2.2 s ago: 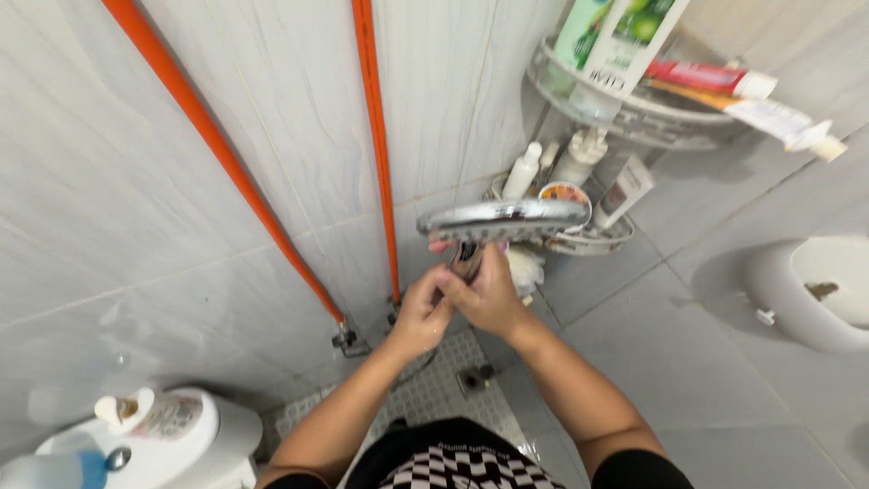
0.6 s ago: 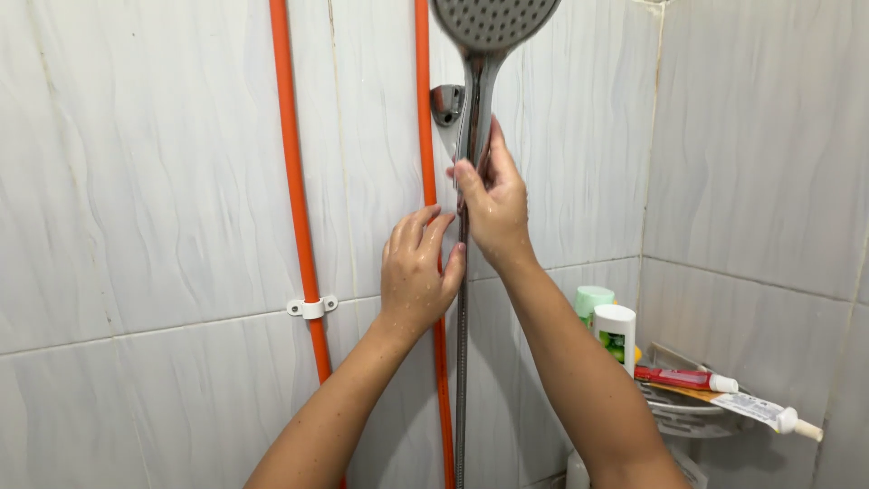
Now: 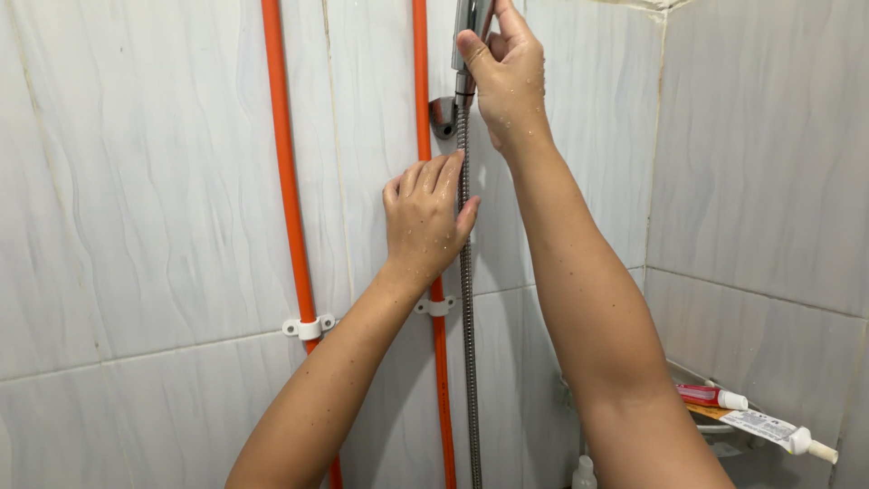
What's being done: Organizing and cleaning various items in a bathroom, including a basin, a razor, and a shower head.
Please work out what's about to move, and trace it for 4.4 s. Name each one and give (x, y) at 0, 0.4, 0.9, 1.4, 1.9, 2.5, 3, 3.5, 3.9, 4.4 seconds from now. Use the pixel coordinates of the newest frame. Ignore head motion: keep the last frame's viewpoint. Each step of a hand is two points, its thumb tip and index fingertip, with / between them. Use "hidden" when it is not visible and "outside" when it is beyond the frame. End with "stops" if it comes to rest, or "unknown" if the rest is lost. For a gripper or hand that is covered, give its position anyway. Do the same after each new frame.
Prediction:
chrome handheld shower head: (472, 19) outside (467, 4) (459, 74) (459, 85) hidden hidden hidden hidden hidden
left hand: (473, 202)/(457, 154) (461, 196)/(454, 148) (458, 222)/(455, 187) (461, 263)/(458, 233) (464, 295)/(460, 264) (473, 334)/(467, 303) (479, 369)/(473, 340) outside outside outside
right hand: (455, 33)/outside (449, 35)/outside (456, 74)/(465, 40) (451, 95)/(471, 62) (453, 103)/(467, 75) (451, 103)/(461, 113) (473, 198)/(486, 175) outside outside outside

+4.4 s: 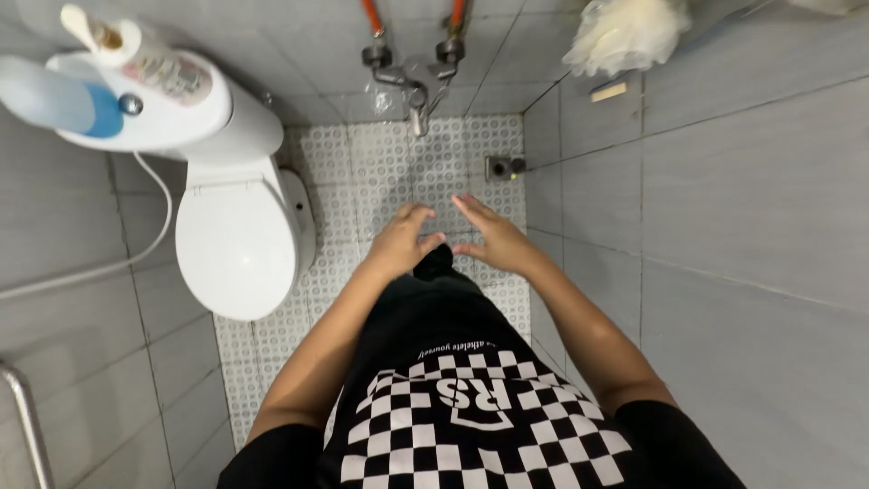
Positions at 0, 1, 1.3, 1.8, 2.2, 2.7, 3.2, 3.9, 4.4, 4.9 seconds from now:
left hand: (437, 232)/(422, 227) (351, 278)/(345, 245) (327, 288)/(322, 262) (318, 270)/(307, 273) (338, 273)/(319, 231) (337, 300)/(314, 245) (342, 267)/(330, 240) (411, 276)/(417, 238) (404, 184)/(388, 197) (384, 196)/(386, 160)
right hand: (453, 250)/(454, 197) (382, 266)/(380, 261) (366, 290)/(359, 262) (348, 293)/(337, 251) (356, 274)/(346, 233) (351, 300)/(329, 250) (394, 247)/(386, 208) (444, 263)/(433, 219) (475, 208)/(477, 208) (424, 212)/(434, 151)

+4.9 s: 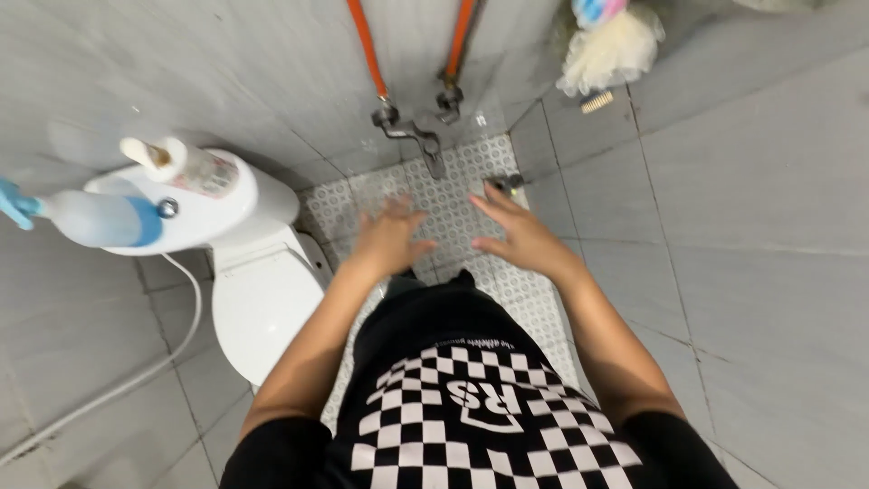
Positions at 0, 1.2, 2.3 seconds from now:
left hand: (440, 242)/(433, 209) (447, 239)/(457, 211) (449, 222)/(446, 192)
right hand: (477, 247)/(476, 192) (496, 234)/(490, 195) (605, 228)/(638, 168)

